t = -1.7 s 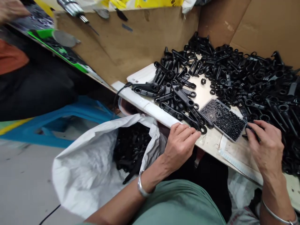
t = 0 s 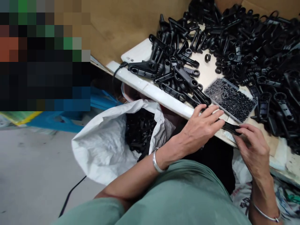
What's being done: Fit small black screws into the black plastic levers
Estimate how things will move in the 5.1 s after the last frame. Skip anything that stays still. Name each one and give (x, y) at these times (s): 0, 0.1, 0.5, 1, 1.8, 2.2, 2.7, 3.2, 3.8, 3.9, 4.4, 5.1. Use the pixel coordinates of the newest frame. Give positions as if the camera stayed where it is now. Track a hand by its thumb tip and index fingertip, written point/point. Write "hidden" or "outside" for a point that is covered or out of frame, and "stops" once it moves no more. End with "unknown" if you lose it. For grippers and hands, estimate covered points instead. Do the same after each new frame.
black plastic lever: (227, 127) (228, 128) (228, 131) stops
left hand: (218, 124)/(220, 123) (222, 127)/(221, 128) (223, 132)/(221, 131) (223, 133)/(221, 133) (223, 133)/(222, 134) (218, 121)/(217, 124) (211, 83)/(211, 90) (212, 88)/(213, 95) (224, 91)/(228, 92) (227, 94)/(231, 94) (237, 108)/(240, 104) (236, 114)/(243, 111)
right hand: (236, 135)/(235, 131) (236, 137)/(235, 132) (241, 142)/(243, 131) (236, 140)/(238, 130) (240, 141)/(239, 132) (238, 113)/(235, 110) (238, 110)/(234, 110) (243, 114)/(239, 112) (244, 107)/(244, 105) (245, 106)/(244, 103) (244, 112)/(243, 106) (239, 116)/(243, 111)

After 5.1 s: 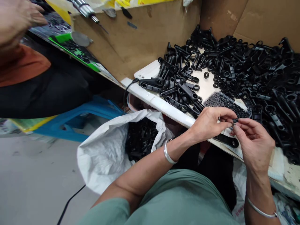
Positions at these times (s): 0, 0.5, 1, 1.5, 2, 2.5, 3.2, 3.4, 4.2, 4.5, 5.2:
black plastic lever: (226, 140) (226, 140) (228, 141) (229, 143) (229, 143) (234, 146) (233, 145) (231, 144) (229, 145) stops
small black screw: (234, 122) (234, 126) (242, 142) (237, 146) (240, 146) (239, 149) (237, 147) (240, 148) (239, 149) (234, 146) hidden
left hand: (231, 124)/(237, 121) (233, 123)/(240, 125) (225, 137)/(229, 138) (225, 143)/(226, 144) (227, 142)/(228, 143) (227, 139)/(231, 143) (229, 138)/(232, 143) (228, 140)/(231, 142) (225, 145)/(229, 145) (224, 144)/(229, 145) (227, 144)/(231, 146)
right hand: (234, 125)/(237, 121) (236, 127)/(234, 126) (243, 144)/(242, 145) (239, 147)/(238, 149) (243, 148)/(241, 151) (242, 152)/(240, 154) (238, 149)/(236, 151) (241, 150)/(239, 151) (240, 150)/(239, 153) (238, 148)/(235, 151) (236, 148)/(235, 150)

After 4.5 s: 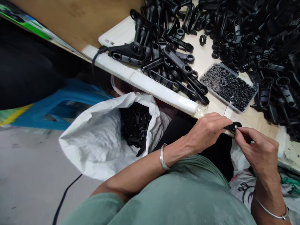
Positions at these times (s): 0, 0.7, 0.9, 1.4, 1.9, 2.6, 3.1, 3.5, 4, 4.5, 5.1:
black plastic lever: (231, 127) (230, 127) (230, 128) (227, 129) (232, 125) (234, 125) (233, 126) (249, 123) outside hidden hidden
left hand: (225, 126)/(231, 127) (228, 126)/(232, 128) (228, 126)/(232, 127) (224, 124)/(231, 128) (231, 127)/(235, 126) (233, 128)/(240, 123) (231, 127)/(240, 124) (238, 139)/(245, 124) (189, 102)/(199, 99) (183, 101)/(190, 101) (201, 109)/(198, 107)
right hand: (240, 130)/(236, 132) (238, 129)/(235, 131) (237, 130)/(236, 134) (243, 133)/(236, 136) (242, 130)/(248, 119) (239, 122)/(241, 113) (237, 122)/(238, 112) (260, 119)/(259, 105) outside (246, 95)/(243, 87) (208, 96)/(207, 91)

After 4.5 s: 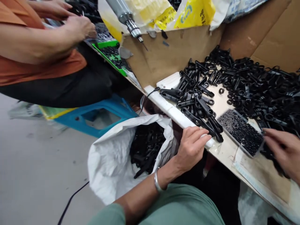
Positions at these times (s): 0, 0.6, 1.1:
black plastic lever: hidden (219, 129) (226, 128)
left hand: (205, 138)/(211, 139) (219, 148)/(215, 144) (221, 148)/(217, 144)
right hand: (256, 143)/(253, 134) (223, 136)/(221, 129) (233, 138)/(232, 134)

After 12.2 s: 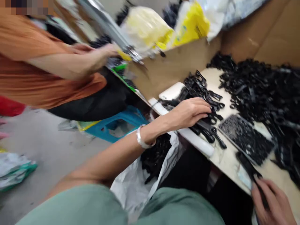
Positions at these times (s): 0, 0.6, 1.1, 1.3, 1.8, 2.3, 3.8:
left hand: (209, 115)/(212, 116) (246, 165)/(244, 163) (245, 168)/(242, 168) (245, 172)/(239, 173) (245, 172)/(242, 172) (243, 172)/(241, 171) (245, 174)/(242, 173)

